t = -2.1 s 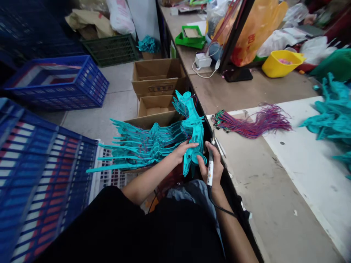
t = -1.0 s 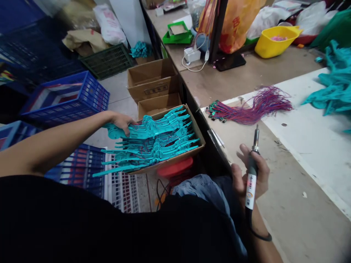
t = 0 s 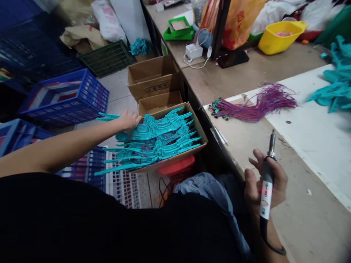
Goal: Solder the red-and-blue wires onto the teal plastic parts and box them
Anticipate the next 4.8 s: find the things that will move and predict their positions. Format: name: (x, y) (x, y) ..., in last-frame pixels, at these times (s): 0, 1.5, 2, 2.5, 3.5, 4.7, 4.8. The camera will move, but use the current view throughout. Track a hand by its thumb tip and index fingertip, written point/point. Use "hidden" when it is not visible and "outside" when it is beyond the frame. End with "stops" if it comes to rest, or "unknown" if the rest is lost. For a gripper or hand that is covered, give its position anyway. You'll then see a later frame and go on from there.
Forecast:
teal plastic part: hidden hidden hidden hidden (346, 217) (284, 173) (284, 173)
teal plastic part: hidden hidden hidden hidden outside (307, 216) (307, 216)
left hand: (138, 138)/(143, 116) outside unknown

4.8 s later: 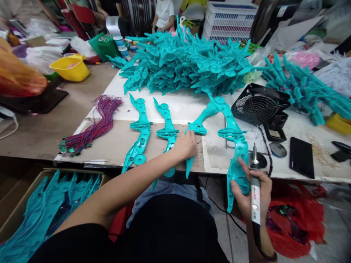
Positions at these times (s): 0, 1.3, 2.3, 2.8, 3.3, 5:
white soldering iron: (256, 191) (193, 148) (204, 136) (202, 132) (199, 133) (200, 136)
teal plastic part: (142, 128) (143, 124) (146, 111) stops
teal plastic part: (168, 134) (168, 134) (180, 116) (176, 112) stops
teal plastic part: (195, 129) (192, 125) (194, 118) (189, 115) stops
teal plastic part: (233, 134) (217, 119) stops
red-and-blue wire: hidden hidden hidden hidden (75, 116) (51, 60)
left hand: (196, 148)/(193, 133) (154, 156)/(151, 136) (180, 142)/(180, 135) (90, 125)/(86, 125) (74, 117)/(69, 117) outside
right hand: (230, 179)/(248, 174) (184, 149)/(186, 139) (193, 129)/(201, 125) (187, 126)/(198, 119) (187, 130)/(196, 122) (189, 129)/(195, 124)

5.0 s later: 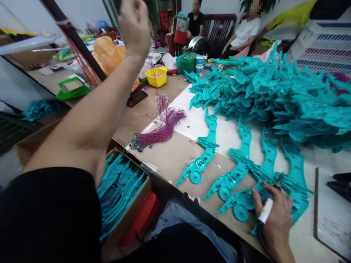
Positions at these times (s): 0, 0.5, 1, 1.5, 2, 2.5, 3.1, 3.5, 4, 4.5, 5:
white soldering iron: (268, 208) (297, 224) (334, 221) (266, 160) (219, 136) (216, 161) (242, 196) (234, 197) (235, 201) (231, 201) (242, 195)
teal plastic part: (296, 187) (288, 187) stops
red-and-blue wire: (156, 84) (169, 94) (190, 109) (225, 134) (199, 138) (210, 140) (212, 138) stops
left hand: (149, 20)/(152, 33) (160, 33)/(163, 37) outside (224, 121)/(221, 125) (200, 154)/(196, 156) (200, 156)/(198, 156) (202, 158)/(200, 158) stops
right hand: (253, 191)/(261, 184) (275, 195)/(295, 190) (292, 180)/(326, 175) (232, 147)/(240, 139) (211, 133)/(210, 130) (202, 152)/(206, 147) (223, 174)/(219, 171) (216, 175)/(212, 171) (216, 177)/(213, 172) (214, 177)/(211, 172) (225, 170)/(224, 163)

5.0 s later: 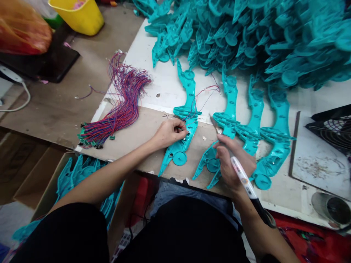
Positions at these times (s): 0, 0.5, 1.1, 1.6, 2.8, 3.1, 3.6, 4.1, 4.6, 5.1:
white soldering iron: (240, 171) (214, 132) (204, 149) (227, 184) (226, 184) (231, 183) (232, 184) (227, 183) (234, 186) (251, 184)
left hand: (185, 132)/(184, 132) (186, 132)/(185, 132) (183, 137)/(182, 139) (179, 138)/(178, 140) stops
right hand: (217, 143)/(215, 135) (197, 121)/(198, 106) (185, 135)/(184, 122) (202, 158)/(196, 156) (201, 159)/(195, 158) (205, 156)/(198, 154) (203, 156)/(198, 156) (200, 159)/(194, 160) (206, 157)/(199, 155) (223, 156)/(220, 146)

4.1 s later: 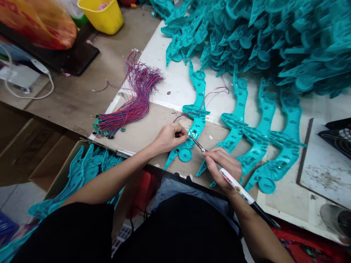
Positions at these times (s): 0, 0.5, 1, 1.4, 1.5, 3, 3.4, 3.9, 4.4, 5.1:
white soldering iron: (233, 182) (240, 184) (258, 184) (250, 172) (247, 171) (243, 159) (244, 161) (245, 162) (245, 163) (241, 165)
red-and-blue wire: (204, 102) (204, 101) (205, 101) (203, 100) (203, 100) (197, 106) stops
red-and-blue wire: hidden hidden hidden hidden hidden (126, 92) (117, 66) (112, 48) (107, 28) (98, 28)
left hand: (185, 137)/(186, 138) (186, 137)/(186, 138) (186, 136)/(186, 138) (186, 134)/(185, 138) (185, 134)/(185, 138) (118, 100)/(119, 105) (104, 63)/(98, 59) unknown
right hand: (207, 157)/(201, 157) (212, 155)/(206, 153) (230, 155)/(227, 146) (231, 146)/(231, 135) (228, 145)/(228, 135) (226, 141)/(231, 128) (226, 143)/(230, 129) (225, 144)/(228, 131) (226, 144)/(226, 133) (222, 146)/(222, 134)

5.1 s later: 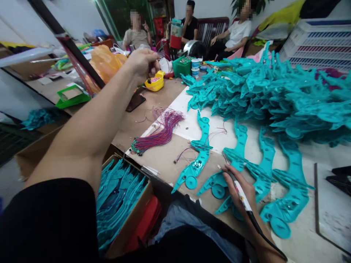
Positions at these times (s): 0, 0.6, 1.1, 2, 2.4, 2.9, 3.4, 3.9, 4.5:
white soldering iron: (241, 194) (290, 164) (275, 154) outside outside outside (289, 257) (294, 262) (298, 248)
red-and-blue wire: (157, 99) (256, 116) (234, 157) (240, 163) (234, 165) (235, 158) (232, 156) stops
left hand: (161, 58)/(160, 58) (253, 116)/(245, 119) (228, 177)/(218, 175) (233, 194)/(221, 190) (235, 188)/(224, 183) (234, 183)/(231, 182) stops
right hand: (224, 174)/(224, 165) (255, 140)/(279, 126) (248, 144)/(248, 139) outside outside (265, 220)/(263, 211) (257, 215)/(254, 206) (258, 216)/(257, 207) (268, 207)/(266, 196)

